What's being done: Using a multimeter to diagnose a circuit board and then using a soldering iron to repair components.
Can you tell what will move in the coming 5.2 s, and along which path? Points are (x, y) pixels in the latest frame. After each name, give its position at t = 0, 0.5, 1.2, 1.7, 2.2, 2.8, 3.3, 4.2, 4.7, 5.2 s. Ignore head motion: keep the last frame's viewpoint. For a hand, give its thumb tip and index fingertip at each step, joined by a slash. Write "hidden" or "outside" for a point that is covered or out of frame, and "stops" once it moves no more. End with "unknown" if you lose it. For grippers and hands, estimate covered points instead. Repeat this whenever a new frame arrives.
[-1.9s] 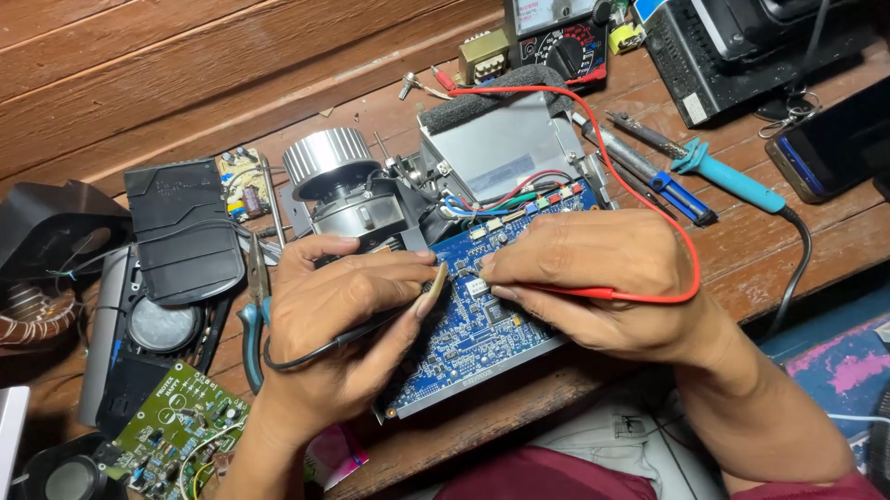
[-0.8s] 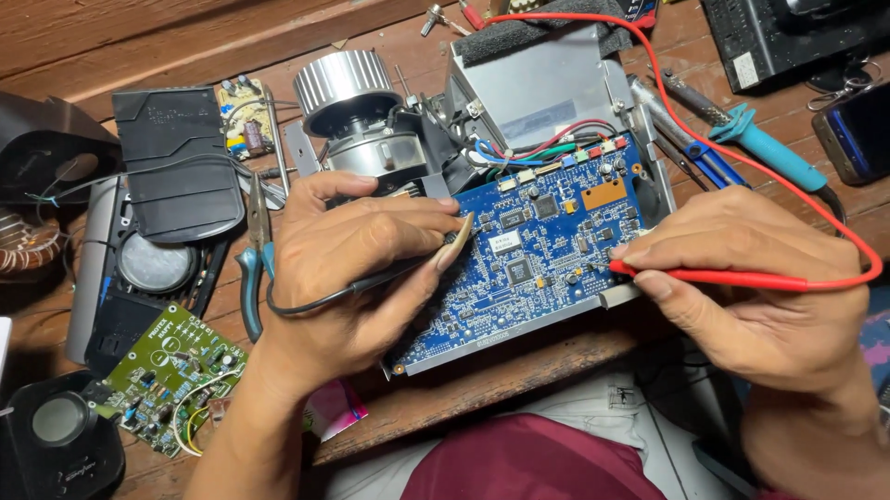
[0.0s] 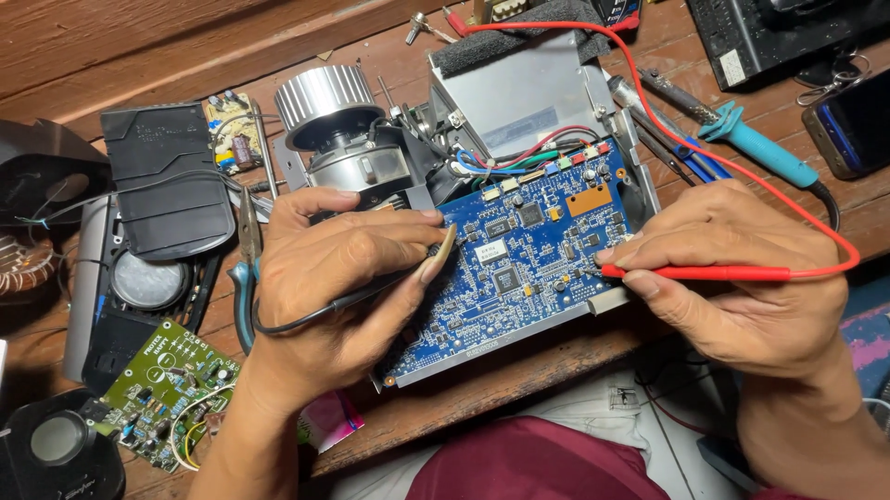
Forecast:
red multimeter probe: (695, 272) (695, 275) (694, 274) (695, 273) (682, 315) (674, 317) (671, 318) (674, 310) (669, 310) (680, 306)
right hand: (623, 270)/(618, 260) (626, 271)/(619, 264) (627, 264)/(620, 260) (627, 263)/(622, 260) (624, 301)/(619, 285) (618, 301)/(614, 289) (614, 303)/(609, 290) (615, 296)/(613, 281) (618, 298)/(609, 284) (619, 291)/(614, 278)

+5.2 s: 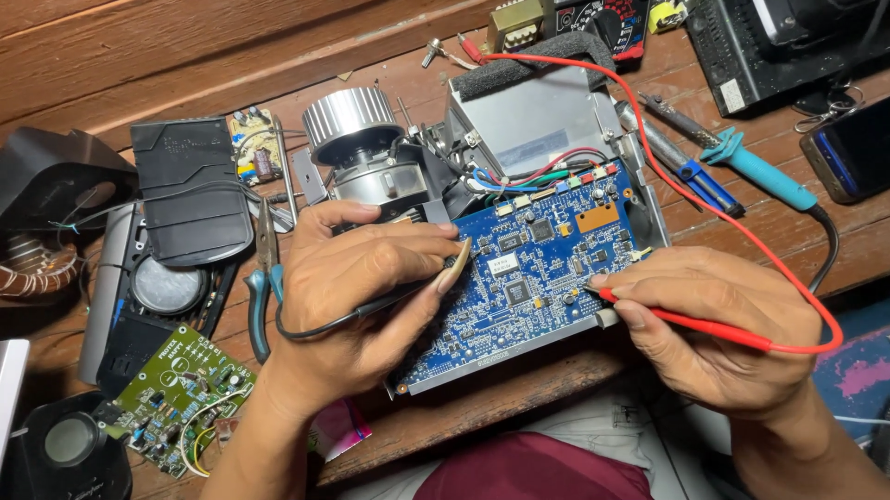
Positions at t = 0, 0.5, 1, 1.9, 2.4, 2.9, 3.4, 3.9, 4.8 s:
black multimeter probe: (396, 294) (397, 295) (397, 295) (355, 287) (276, 285) (303, 281) (299, 276) stops
left hand: (446, 279)/(448, 277) (447, 277)/(447, 278) (446, 275)/(449, 277) (409, 271)/(405, 266) (331, 285)/(317, 295) (350, 282)/(344, 278) (357, 266)/(351, 268) (357, 268)/(345, 275) (356, 268)/(346, 279)

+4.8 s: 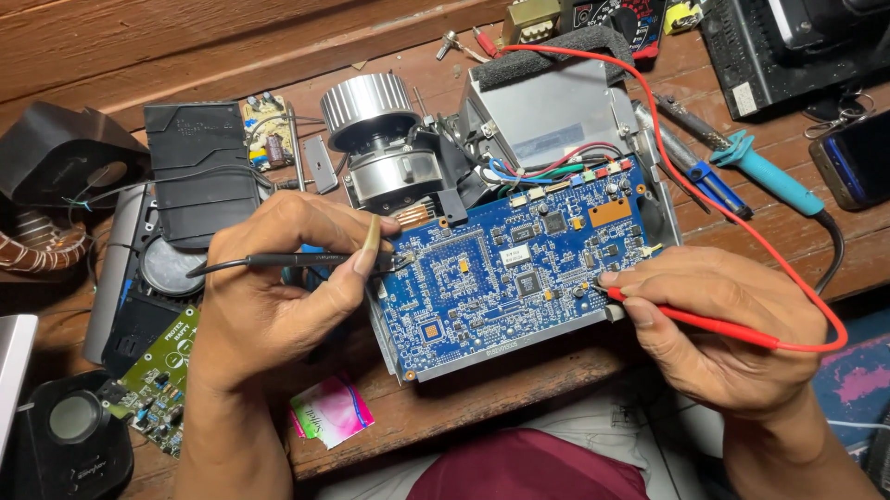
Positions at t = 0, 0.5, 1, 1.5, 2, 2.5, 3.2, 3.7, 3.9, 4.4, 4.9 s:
red multimeter probe: (690, 318) (689, 314) (688, 315) (694, 313) (687, 315) (687, 314) (658, 331) (594, 344) stops
right hand: (633, 299)/(633, 289) (633, 297)/(634, 287) (633, 296)/(632, 289) (638, 293)/(641, 288) (632, 297)/(632, 284) (633, 297)/(631, 286) (594, 324)/(593, 304) (542, 332)/(524, 310) (556, 328)/(534, 308) (548, 328)/(532, 311) (548, 332)/(532, 315)

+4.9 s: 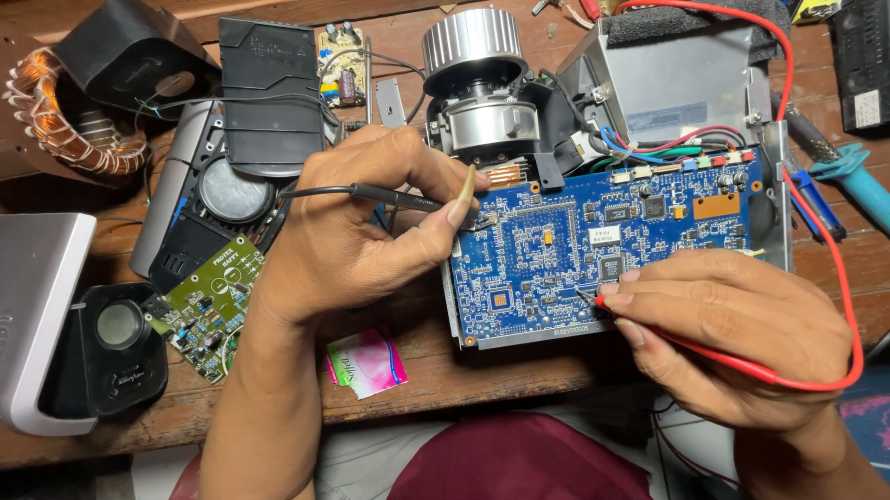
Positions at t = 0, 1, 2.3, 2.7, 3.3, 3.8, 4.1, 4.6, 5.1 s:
red multimeter probe: (687, 343) (689, 353) (665, 302) (667, 305) (668, 303) (669, 305) (668, 300) (652, 290) (646, 294)
right hand: (630, 322)/(615, 302) (625, 327)/(614, 302) (604, 306)/(596, 303) (607, 306)/(594, 303) (609, 305)/(594, 298) (610, 304)/(595, 300) (605, 305)/(597, 302) (591, 295)/(582, 293) (588, 302)/(571, 295)

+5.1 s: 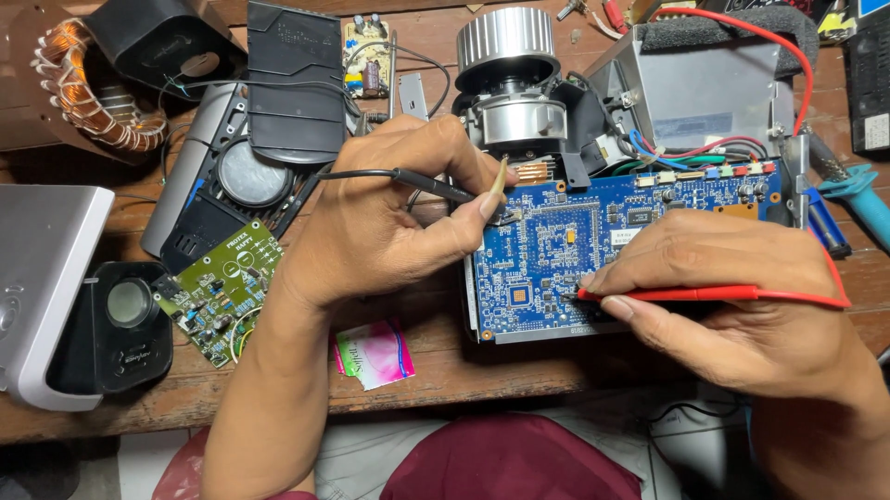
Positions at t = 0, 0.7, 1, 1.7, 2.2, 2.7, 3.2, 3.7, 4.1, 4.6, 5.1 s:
red multimeter probe: (667, 294) (673, 293) (671, 292) (702, 355) (667, 359) (664, 359) (669, 358) (668, 357) (672, 356) (670, 354) (671, 362)
right hand: (609, 300)/(591, 293) (616, 299)/(599, 298) (616, 298)/(596, 295) (628, 336)/(618, 314) (612, 343)/(604, 326) (610, 343)/(602, 326) (636, 355)/(611, 329) (638, 357)/(610, 328) (636, 352)/(611, 326) (639, 352)/(607, 326) (614, 347)/(608, 327)

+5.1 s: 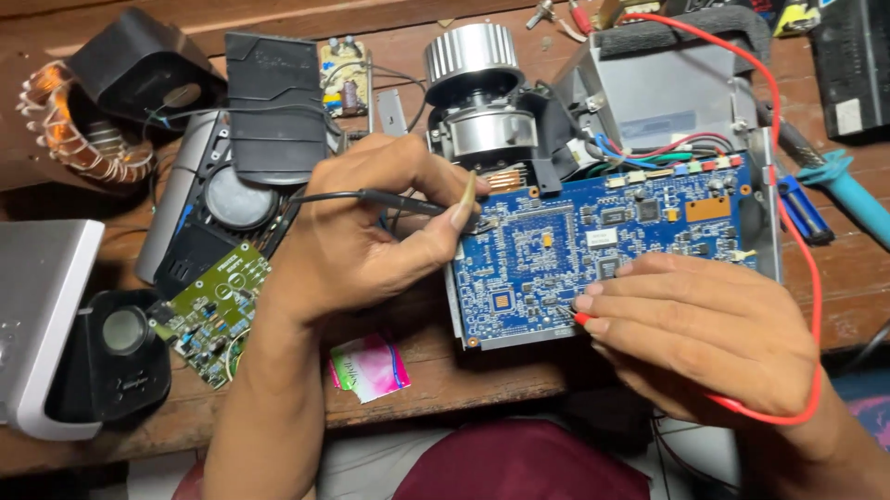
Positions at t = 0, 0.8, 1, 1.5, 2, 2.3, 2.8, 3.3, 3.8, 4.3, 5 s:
red multimeter probe: (654, 362) (632, 371) (633, 370) (634, 369) (636, 367) (635, 367) (633, 367) (661, 292) (644, 296) (632, 300) (631, 301)
right hand: (597, 350)/(591, 330) (587, 351)/(567, 330) (582, 350)/(573, 332) (593, 355)/(574, 332) (593, 356)/(575, 337) (588, 349)/(572, 336) (584, 351)/(574, 336) (607, 278)/(590, 263) (584, 277)/(573, 261) (592, 294)/(573, 272) (602, 297)/(576, 271)

